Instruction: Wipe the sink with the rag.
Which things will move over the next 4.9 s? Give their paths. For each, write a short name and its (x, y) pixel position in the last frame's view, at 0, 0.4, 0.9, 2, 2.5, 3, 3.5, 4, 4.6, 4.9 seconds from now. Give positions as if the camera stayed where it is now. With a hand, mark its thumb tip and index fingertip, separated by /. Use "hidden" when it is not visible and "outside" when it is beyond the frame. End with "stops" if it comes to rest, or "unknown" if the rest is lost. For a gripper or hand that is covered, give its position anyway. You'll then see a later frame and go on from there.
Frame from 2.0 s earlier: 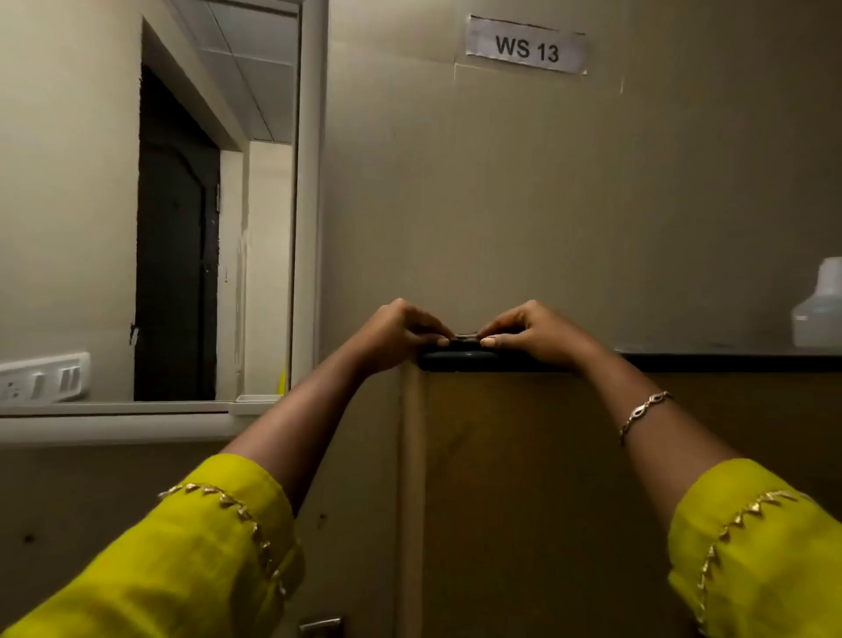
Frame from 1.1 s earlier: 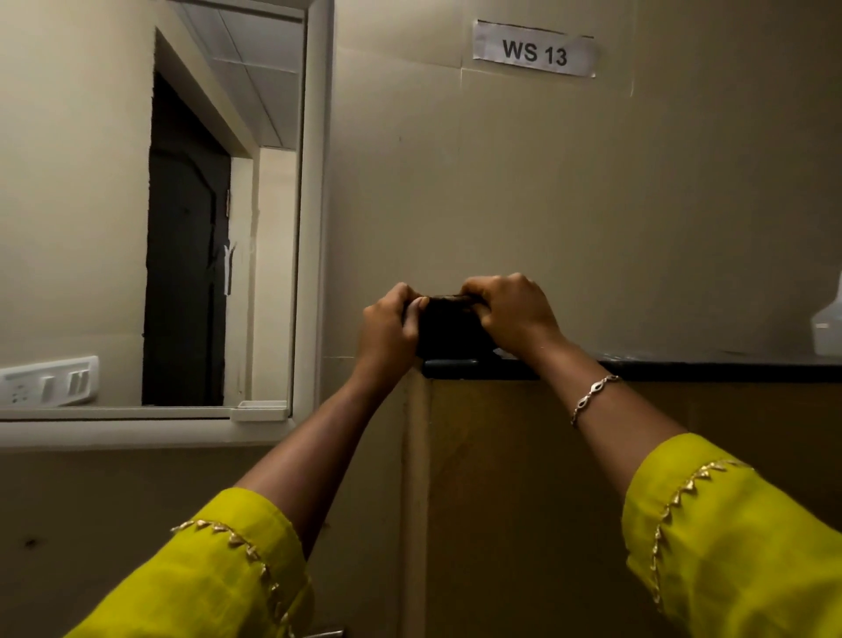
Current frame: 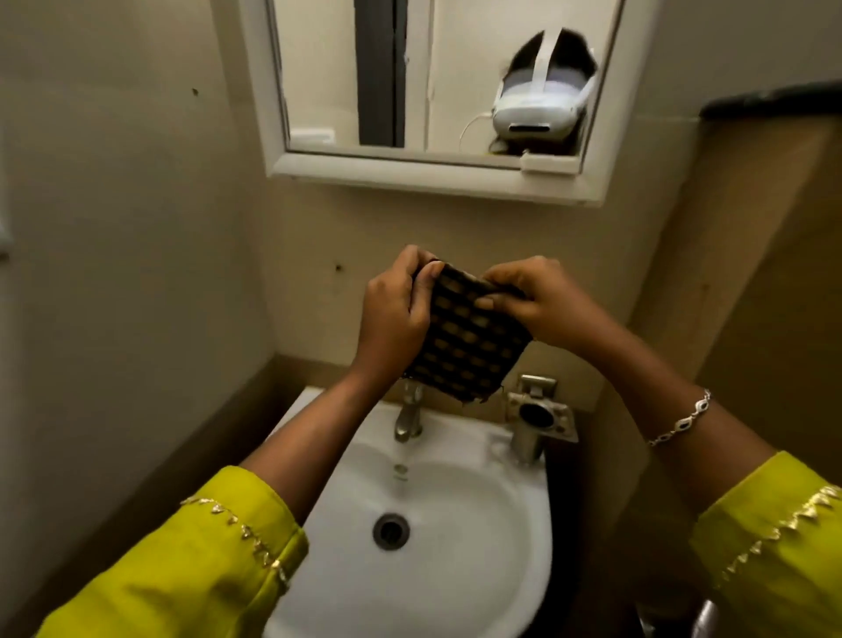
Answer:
black and tan checkered rag: (466, 332) (399, 442) (352, 527) (371, 437) (372, 425) (349, 414) (299, 410) (281, 437) (371, 423) (389, 444)
left hand: (431, 261)/(437, 277) (390, 356)/(388, 369) (285, 466)/(258, 447) (256, 505)/(246, 458) (258, 498)/(245, 456) (257, 492)/(244, 452) (255, 494)/(242, 451) (256, 489)/(233, 450) (255, 493)/(235, 456) (257, 492)/(234, 460)
right hand: (476, 298)/(470, 302) (382, 430)/(388, 428) (352, 503)/(344, 507) (340, 457)/(362, 426) (345, 430)/(359, 412) (323, 420)/(333, 400) (266, 422)/(278, 420) (251, 450)/(254, 441) (341, 433)/(360, 415) (387, 487)/(381, 439)

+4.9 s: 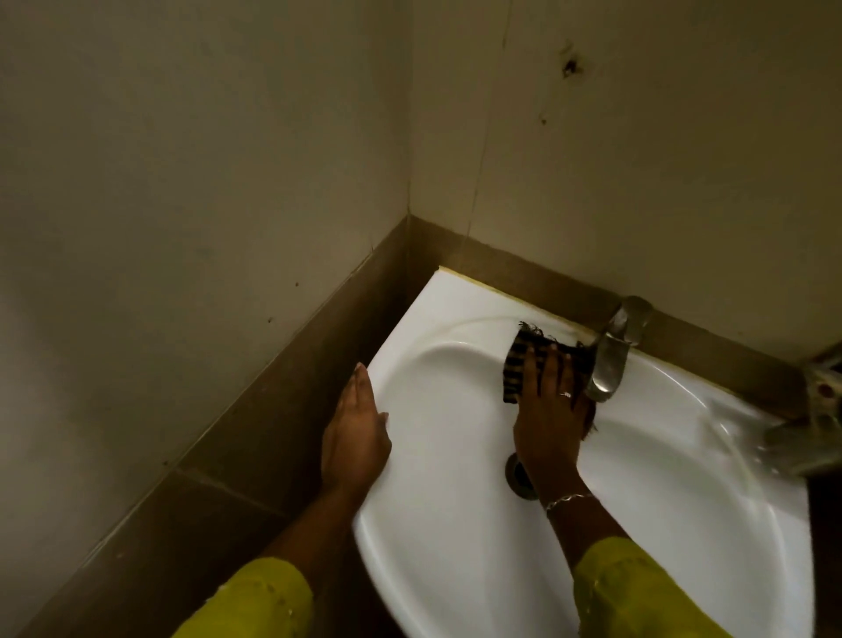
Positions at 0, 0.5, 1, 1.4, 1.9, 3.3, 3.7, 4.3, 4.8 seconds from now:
black and tan checkered rag: (549, 372) (488, 330) (411, 333) (407, 348) (392, 366) (419, 582) (474, 637) outside outside
left hand: (381, 404)/(354, 356) (380, 402)/(357, 355) (380, 403)/(355, 354) (382, 403)/(351, 355) (326, 389)/(335, 379) (447, 540)/(420, 473) (492, 593)/(463, 530) (554, 629)/(501, 568) (554, 631)/(486, 554)
right hand: (536, 425)/(539, 363) (450, 359)/(460, 305) (385, 386)/(377, 338) (385, 318)/(396, 290) (363, 361)/(393, 316) (381, 590)/(388, 557) outside/(450, 631) outside outside

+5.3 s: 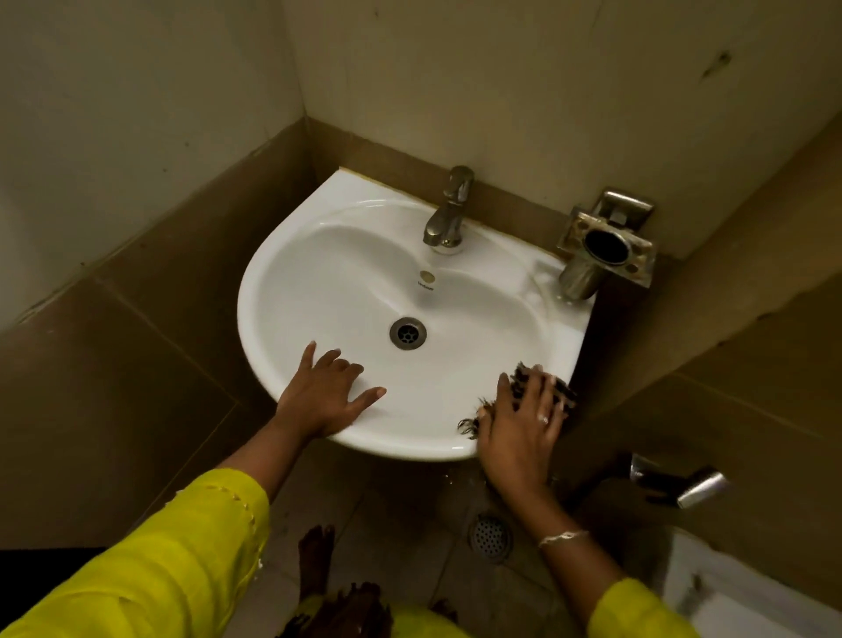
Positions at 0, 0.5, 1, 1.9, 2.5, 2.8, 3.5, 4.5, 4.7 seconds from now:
black and tan checkered rag: (521, 404) (548, 365) (554, 337) (526, 277) (470, 281) (417, 267) (297, 242) (287, 338) (300, 356)
left hand: (385, 396)/(361, 366) (364, 363)/(345, 349) (340, 342)/(314, 343) (343, 331)/(321, 343) (336, 322)/(319, 331) (331, 320)/(316, 322) (303, 305)/(282, 287) (234, 310)/(214, 304) (237, 311)/(224, 298)
right hand: (485, 414)/(502, 386) (519, 376)/(546, 331) (532, 345)/(560, 308) (498, 257)/(538, 247) (437, 294)/(454, 249) (404, 284)/(392, 249) (280, 230)/(283, 209) (248, 341)/(269, 304) (253, 357)/(275, 322)

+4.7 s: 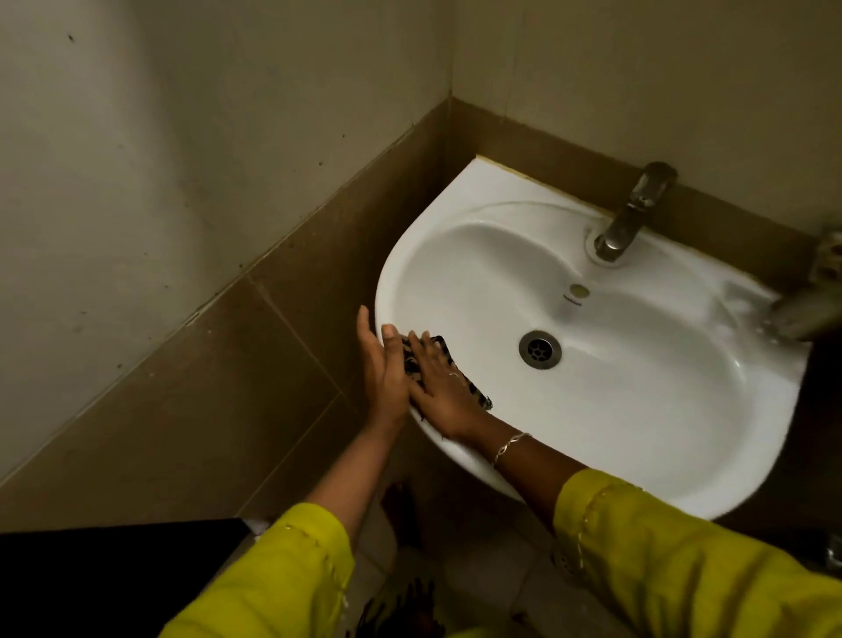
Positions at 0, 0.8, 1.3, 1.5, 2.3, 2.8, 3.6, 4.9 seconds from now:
black and tan checkered rag: (438, 375) (538, 463) (675, 469) (706, 429) (579, 296) (619, 315) (583, 456) (468, 262)
left hand: (389, 327)/(365, 305) (455, 323)/(411, 307) (466, 351)/(435, 335) (459, 347)/(433, 338) (470, 344)/(441, 346) (476, 345)/(433, 337) (457, 335)/(439, 308) (463, 327)/(431, 307)
right hand: (394, 374)/(410, 332) (490, 463)/(498, 418) (644, 492)/(610, 452) (697, 463)/(650, 419) (634, 320)/(591, 296) (662, 348)/(622, 324) (559, 469)/(528, 438) (457, 275)/(458, 242)

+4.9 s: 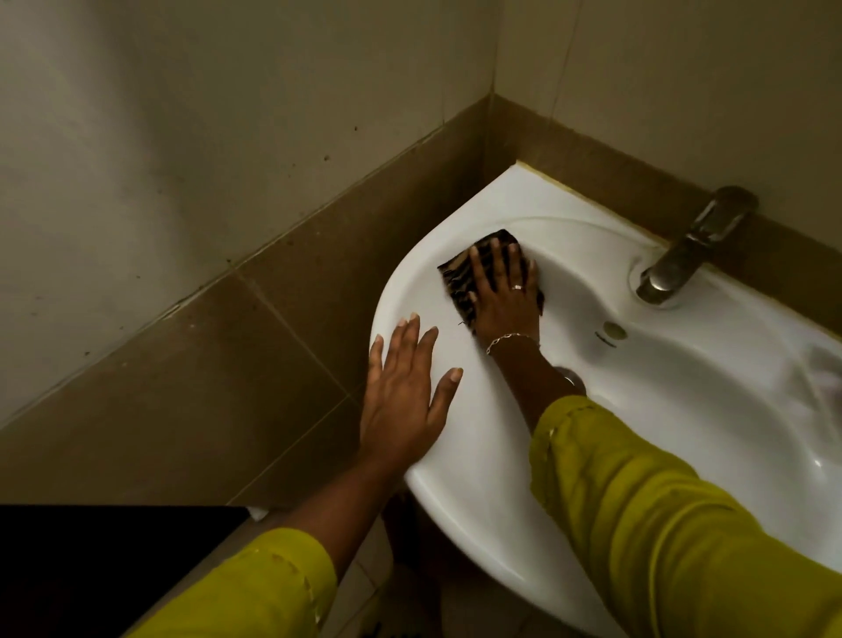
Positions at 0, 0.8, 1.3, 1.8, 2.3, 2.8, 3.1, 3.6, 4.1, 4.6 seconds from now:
black and tan checkered rag: (489, 279) (526, 402) (556, 502) (692, 447) (596, 329) (643, 397) (603, 474) (473, 363) (498, 292) (498, 393)
left hand: (458, 359)/(434, 327) (459, 365)/(427, 314) (463, 374)/(425, 334) (452, 371)/(424, 346) (447, 372)/(422, 350) (442, 375)/(422, 341) (442, 372)/(425, 345) (450, 375)/(430, 363) stops

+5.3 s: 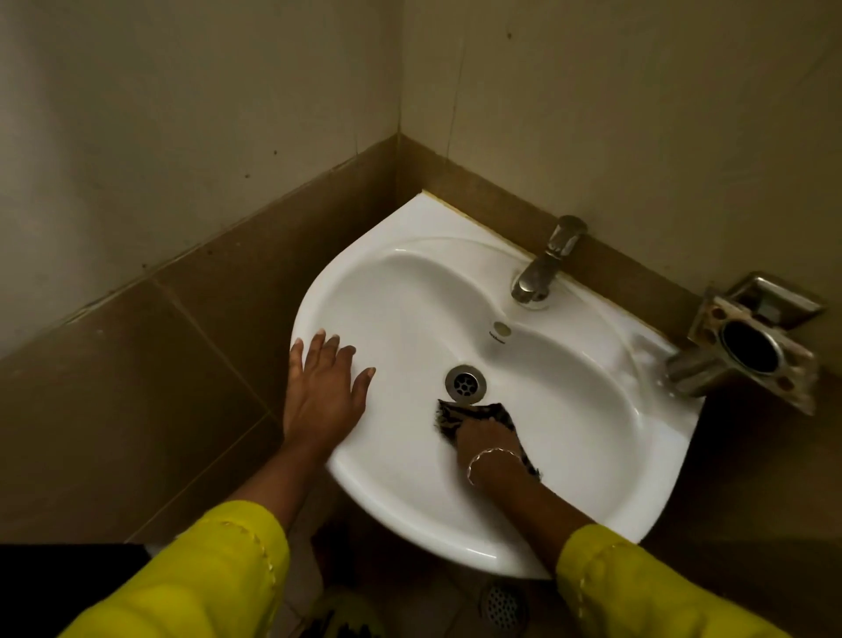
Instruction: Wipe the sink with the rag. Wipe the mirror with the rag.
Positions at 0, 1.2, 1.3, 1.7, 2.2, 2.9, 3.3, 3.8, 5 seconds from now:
black and tan checkered rag: (484, 435) (448, 295) (452, 302) (484, 347) (515, 394) (398, 410) (417, 287) outside hidden
left hand: (369, 370)/(347, 366) (363, 366)/(348, 366) (362, 367)/(346, 369) (362, 369)/(345, 369) (363, 365)/(347, 362) (361, 359)/(355, 345) (384, 266)/(372, 238) outside unknown
right hand: (462, 437)/(463, 426) (459, 329)/(434, 309) (454, 323)/(438, 309) (509, 394)/(494, 373) (495, 419)/(481, 383) (394, 393)/(377, 393) (434, 283)/(412, 267) outside unknown

